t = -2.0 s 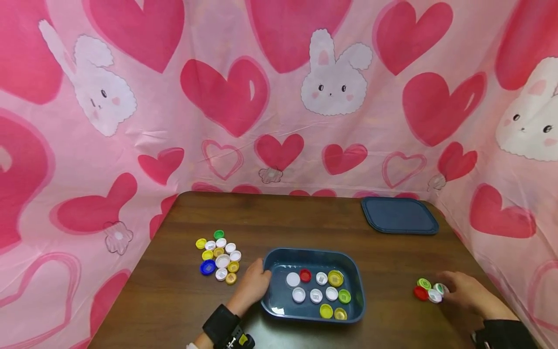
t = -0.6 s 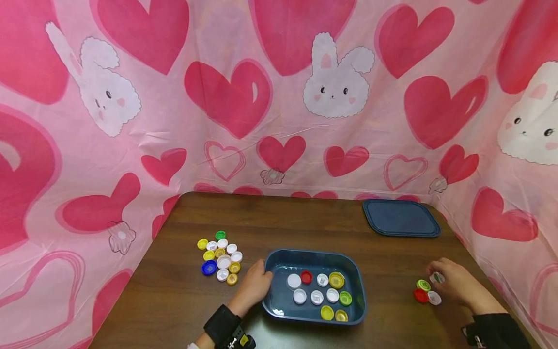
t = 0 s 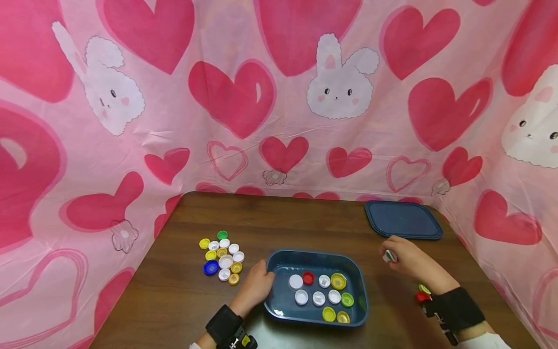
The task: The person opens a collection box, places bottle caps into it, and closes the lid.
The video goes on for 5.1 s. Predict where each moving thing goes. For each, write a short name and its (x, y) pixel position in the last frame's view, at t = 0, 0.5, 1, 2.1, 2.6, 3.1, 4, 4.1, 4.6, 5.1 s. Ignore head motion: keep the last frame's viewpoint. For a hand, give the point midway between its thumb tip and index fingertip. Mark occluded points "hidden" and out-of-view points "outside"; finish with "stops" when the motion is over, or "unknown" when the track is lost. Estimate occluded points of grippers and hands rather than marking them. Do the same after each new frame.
white bottle cap with green print: (390, 256) (341, 254) (292, 268) (280, 276) stops
right hand: (383, 263) (334, 262) (288, 276) (284, 273) (310, 262) (352, 260) (418, 280) (417, 282) (415, 286) (417, 287)

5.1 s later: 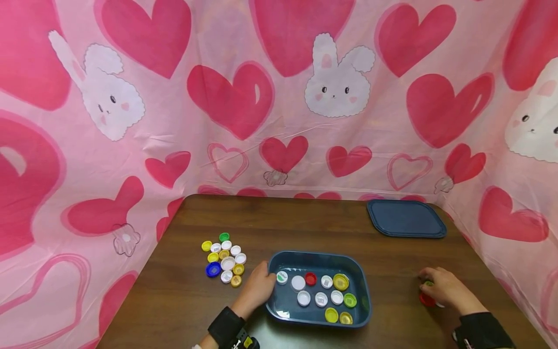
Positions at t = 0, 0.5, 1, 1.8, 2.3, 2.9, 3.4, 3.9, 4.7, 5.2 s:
light green bottle cap: (428, 283) (426, 285) (391, 263) (302, 271) (284, 284) (280, 289) stops
right hand: (420, 286) (422, 289) (385, 269) (296, 281) (280, 293) (282, 286) (304, 274) (380, 269) (434, 295) (433, 300)

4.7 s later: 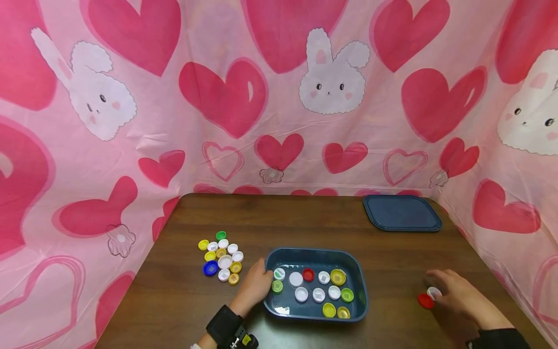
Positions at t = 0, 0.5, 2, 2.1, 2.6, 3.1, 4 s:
white bottle cap: (434, 294) (434, 293) (440, 290) (440, 288) (420, 274) (383, 257) (320, 257)
right hand: (430, 288) (429, 294) (436, 295) (435, 293) (414, 280) (378, 265) (315, 267)

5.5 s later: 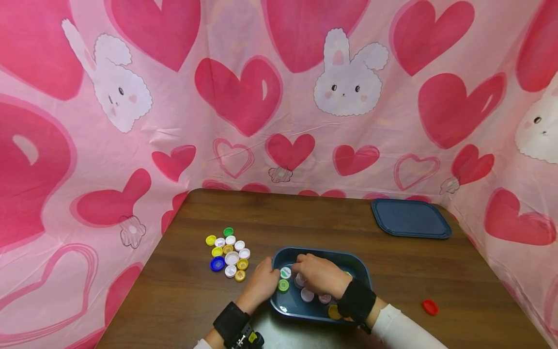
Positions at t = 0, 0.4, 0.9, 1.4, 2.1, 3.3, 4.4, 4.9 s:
red bottle cap: (430, 307) (430, 307) (430, 307) (430, 307) (430, 307) (426, 294) (347, 263) (315, 282)
right hand: (294, 285) (305, 273) (339, 261) (390, 271) (418, 300) (420, 301) (340, 271) (308, 291)

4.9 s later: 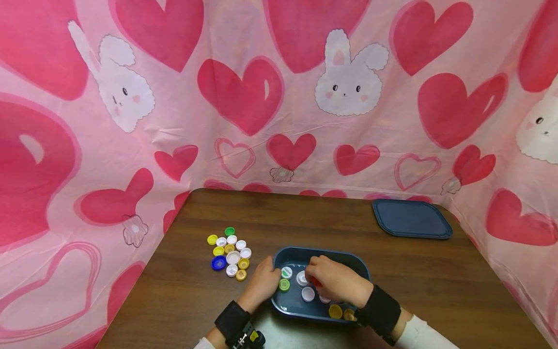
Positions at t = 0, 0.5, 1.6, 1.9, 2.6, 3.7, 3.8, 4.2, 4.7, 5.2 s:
red bottle cap: (315, 281) (306, 290) stops
left hand: (274, 267) (274, 267) (274, 267) (274, 267) (273, 267) (274, 266) (274, 266) (276, 266) (267, 249) (226, 228)
right hand: (308, 290) (298, 299) (315, 285) (328, 275) (356, 262) (363, 282) stops

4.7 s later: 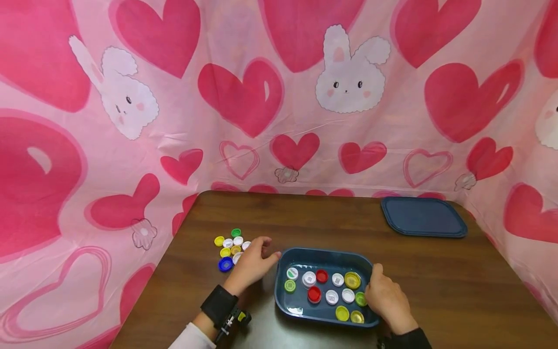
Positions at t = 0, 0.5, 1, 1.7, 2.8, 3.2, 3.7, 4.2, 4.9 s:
yellow bottle cap: (220, 240) (220, 240) (220, 240) (220, 240) (219, 237) (223, 231) (256, 238) (285, 251) (297, 270)
left hand: (271, 250) (232, 229) (217, 234) (216, 242) (217, 244) (223, 237) (255, 243) (285, 259) (297, 279)

